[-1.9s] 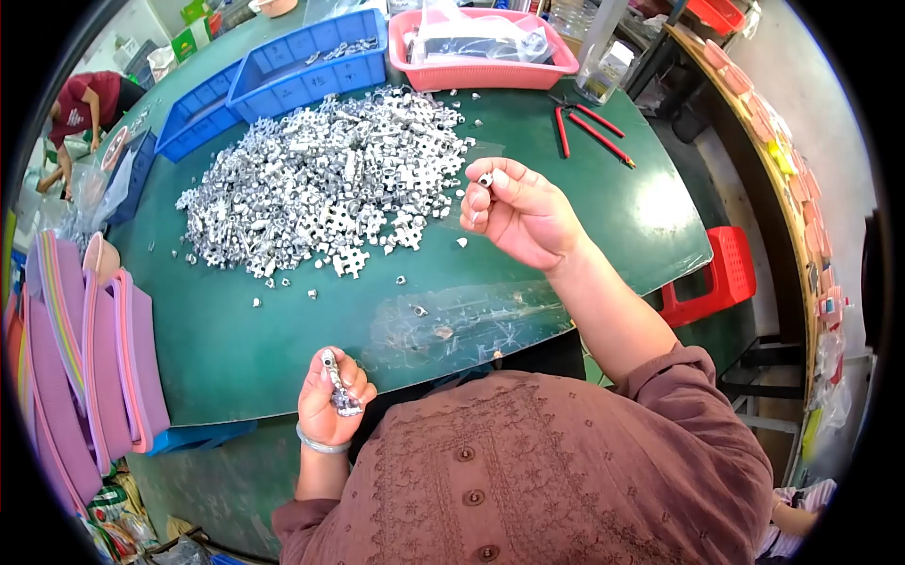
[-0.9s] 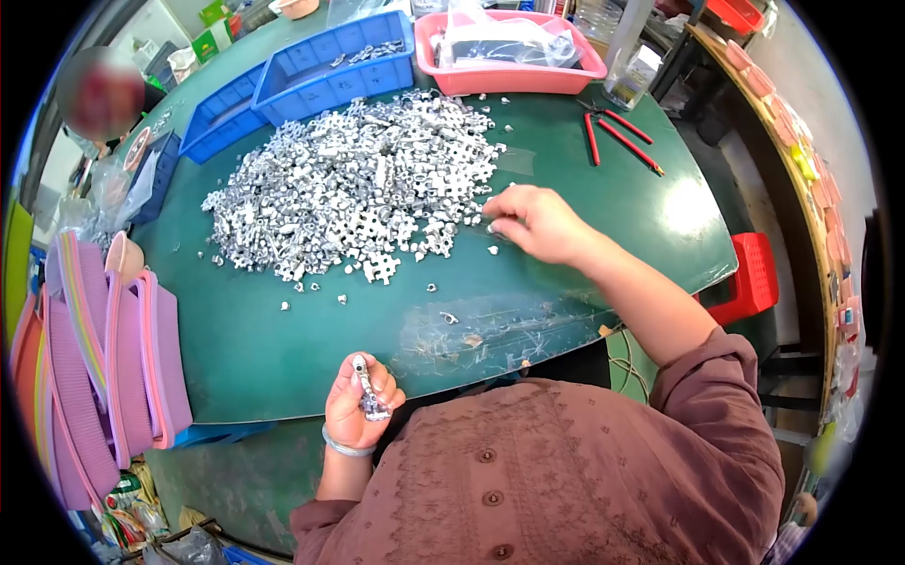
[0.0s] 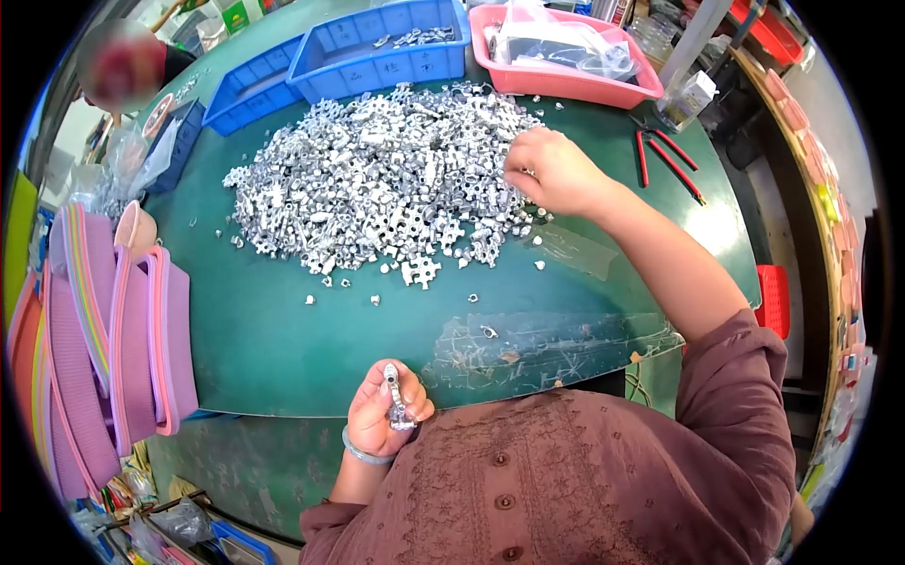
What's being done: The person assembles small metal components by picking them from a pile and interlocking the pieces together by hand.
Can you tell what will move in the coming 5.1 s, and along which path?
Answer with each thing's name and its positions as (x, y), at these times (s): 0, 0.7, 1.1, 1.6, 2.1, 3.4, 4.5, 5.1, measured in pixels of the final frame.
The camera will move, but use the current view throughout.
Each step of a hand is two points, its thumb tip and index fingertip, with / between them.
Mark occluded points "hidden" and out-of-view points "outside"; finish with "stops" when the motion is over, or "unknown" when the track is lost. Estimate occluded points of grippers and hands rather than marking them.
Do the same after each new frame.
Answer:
small silver metal loop: hidden hidden hidden hidden hidden hidden (440, 212) (449, 235)
right hand: (513, 175)/(513, 173) (472, 147)/(450, 145) (486, 156)/(463, 154) (424, 161)/(417, 161) (439, 165)/(425, 163) (436, 161)/(427, 157) (452, 210)/(434, 201) (459, 238)/(444, 227)

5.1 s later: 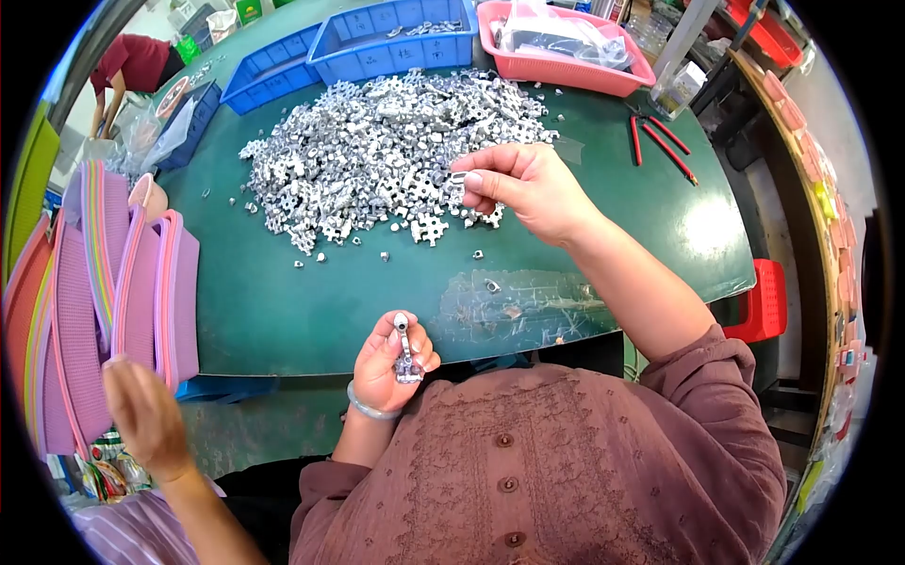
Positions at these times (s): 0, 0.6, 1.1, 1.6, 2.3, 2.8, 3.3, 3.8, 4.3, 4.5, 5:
long silver metal casting with ring end: (406, 353) (405, 352) (403, 353) (402, 352) (402, 353) (404, 354) (404, 353) (404, 354) (403, 358) (402, 359) (377, 370)
small silver metal loop: (460, 177) (466, 225) (469, 256) (469, 256) (469, 256) hidden hidden hidden hidden hidden hidden
small silver metal loop: hidden hidden hidden hidden (395, 224) (413, 207) (421, 201) (416, 212) (371, 235) (320, 271) (332, 298)
left hand: (390, 333)/(410, 320) (391, 334)/(410, 319) (393, 336)/(407, 319) (394, 336)/(408, 321) (391, 336)/(408, 320) (393, 337)/(410, 321) (393, 337)/(410, 321) (393, 338)/(411, 320) (393, 339)/(409, 324) (393, 340)/(407, 325) (354, 345)/(366, 336)
right hand: (468, 179)/(455, 173) (478, 228)/(469, 216) (413, 217)/(414, 215) (419, 211)/(415, 213) (407, 226)/(399, 214) (431, 200)/(425, 195) (442, 200)/(419, 184) (437, 208)/(415, 193) (386, 235)/(378, 221) (333, 268)/(328, 255) (346, 305)/(339, 293)

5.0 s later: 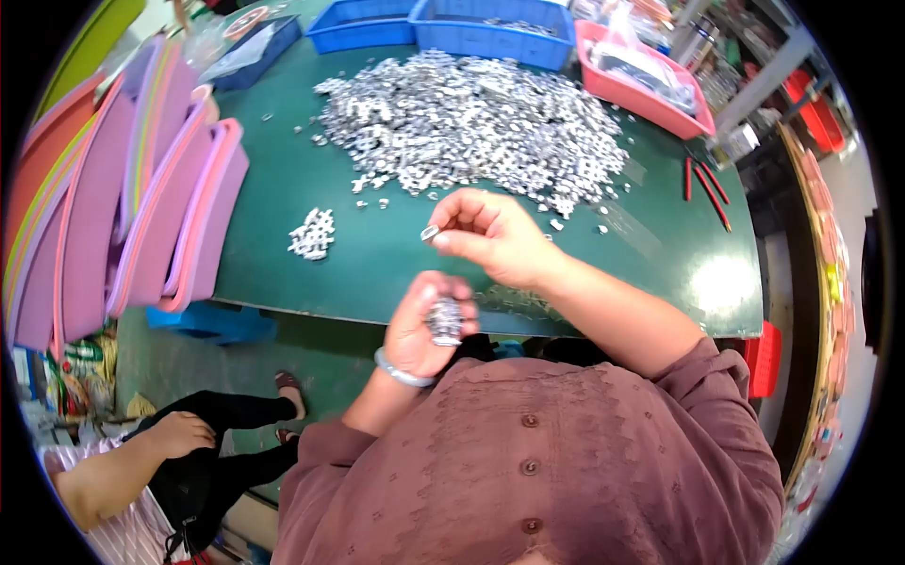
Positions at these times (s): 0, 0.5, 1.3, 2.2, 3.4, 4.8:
long silver metal casting with ring end: (445, 321) hidden hidden (429, 270) (386, 287) (306, 281)
small silver metal loop: (430, 233) hidden hidden (462, 248) (434, 265) (434, 265)
left hand: (429, 290)/(442, 284) (457, 275)/(457, 269) (460, 276)/(460, 266) (456, 257)/(453, 250) (403, 277)/(401, 261) (333, 269)/(310, 258)
right hand: (439, 244)/(434, 232) (484, 265)/(477, 257) (539, 191)/(540, 183) (490, 251)/(480, 241) (441, 221)/(438, 212) (437, 202)/(435, 194)

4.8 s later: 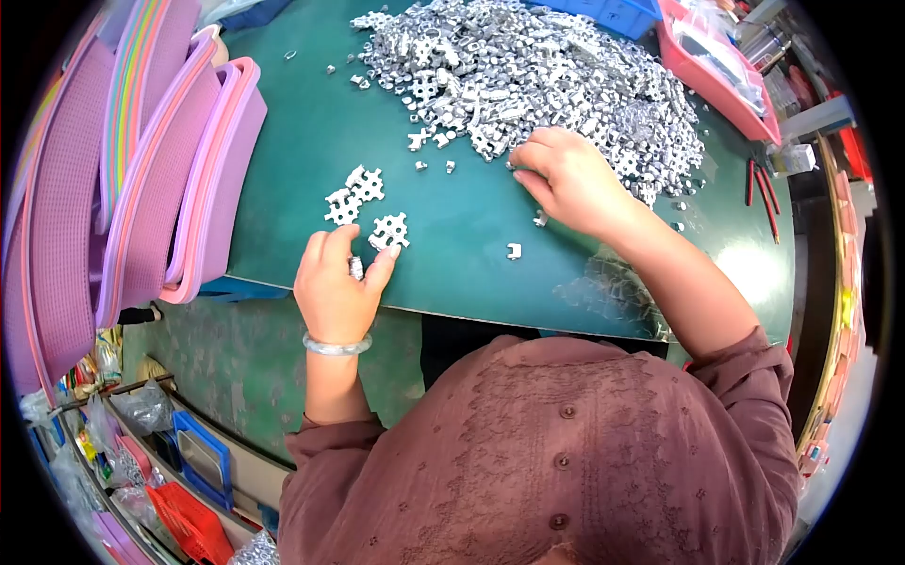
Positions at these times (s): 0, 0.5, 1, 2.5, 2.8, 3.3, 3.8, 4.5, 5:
long silver metal casting with ring end: (355, 267) (350, 252) hidden (342, 252) stops
small silver metal loop: hidden hidden hidden (587, 234) (611, 246) (639, 256) (642, 276) (601, 259) (613, 253)
left hand: (388, 249)/(357, 235) (377, 235)/(339, 209) (394, 198)/(379, 174) (582, 245)/(590, 223) (605, 256)/(625, 229) (634, 280)/(642, 249) (640, 288)/(640, 271) (615, 261)/(611, 245) (624, 262)/(622, 247)
right hand: (525, 176)/(523, 166) (501, 162)/(485, 144) (543, 148)/(535, 140) (611, 256)/(612, 239) (621, 246)/(612, 231) (656, 256)/(640, 245) (658, 274)/(642, 270) (645, 204)/(643, 197) (655, 232)/(657, 220)

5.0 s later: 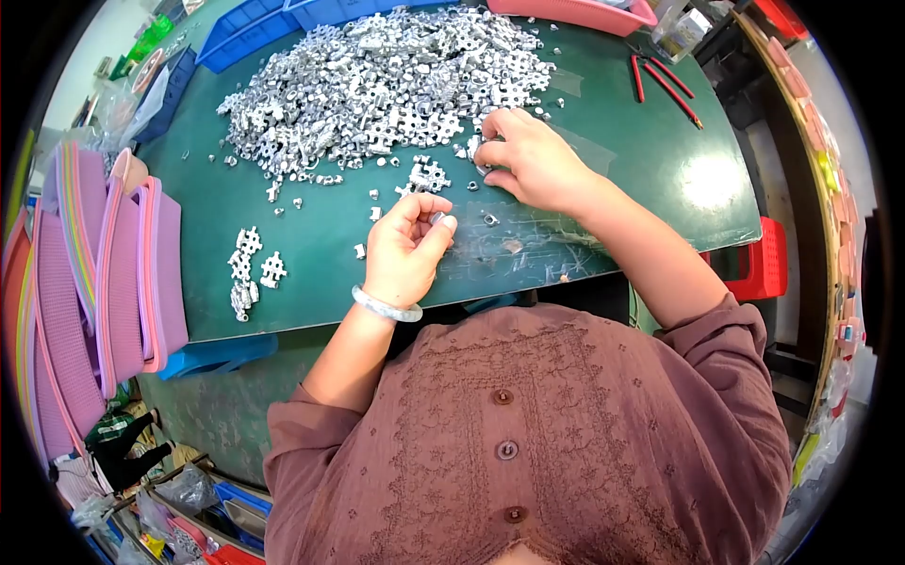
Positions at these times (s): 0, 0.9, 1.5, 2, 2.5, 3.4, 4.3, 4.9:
small silver metal loop: (437, 218) (444, 209) (456, 208) (462, 222) (447, 223) (444, 215) (461, 224) (470, 231)
small silver metal loop: hidden (479, 165) (475, 204) (482, 213) (464, 214) (461, 203) (483, 210) (491, 216)
small silver metal loop: hidden hidden hidden hidden hidden (479, 187) (515, 204) (512, 215)
left hand: (451, 222)/(448, 207) (456, 218)/(452, 194) (465, 217)/(459, 197) (475, 225)/(469, 218) (460, 225)/(454, 218) (462, 212)/(454, 206) (482, 222)/(473, 212) (488, 232)/(481, 220)
right hand: (494, 176)/(488, 164) (492, 174)/(487, 163) (487, 205)/(485, 195) (499, 196)/(489, 177) (481, 157)/(474, 148) (493, 192)/(475, 179) (530, 205)/(518, 189) (529, 222)/(527, 206)

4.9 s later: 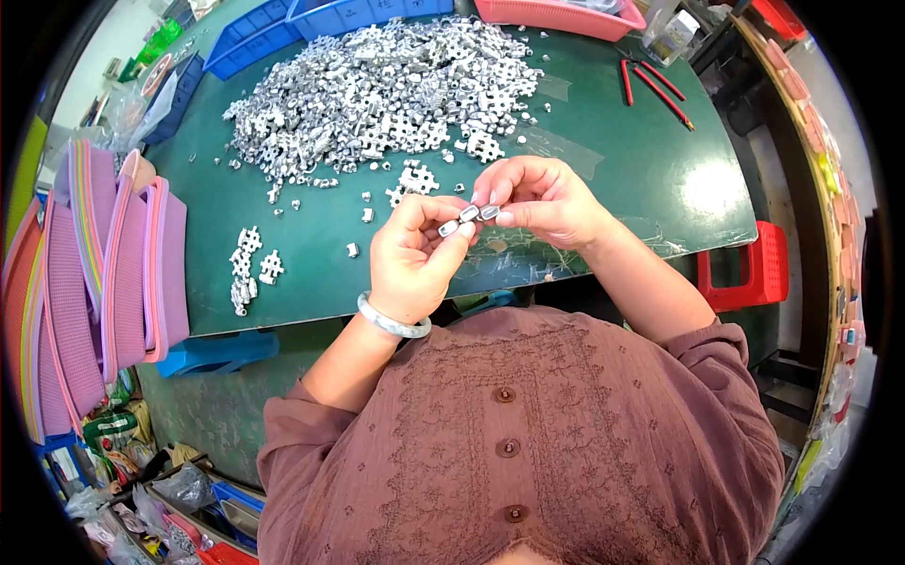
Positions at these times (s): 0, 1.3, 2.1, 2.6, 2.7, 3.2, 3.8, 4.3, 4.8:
left hand: (466, 228)/(459, 217) (482, 227)/(479, 209) (450, 237)/(453, 232) (448, 228)/(453, 221) (447, 223)/(453, 215) (481, 222)/(491, 208) (491, 224)/(501, 210) (499, 228)/(504, 215) (512, 226)/(517, 216)
right hand: (505, 219)/(501, 202) (495, 219)/(488, 210) (471, 154)/(470, 148) (471, 168)/(469, 160) (477, 179)/(476, 172) (503, 218)/(492, 200) (515, 220)/(498, 203) (518, 227)/(498, 204) (531, 219)/(513, 206)

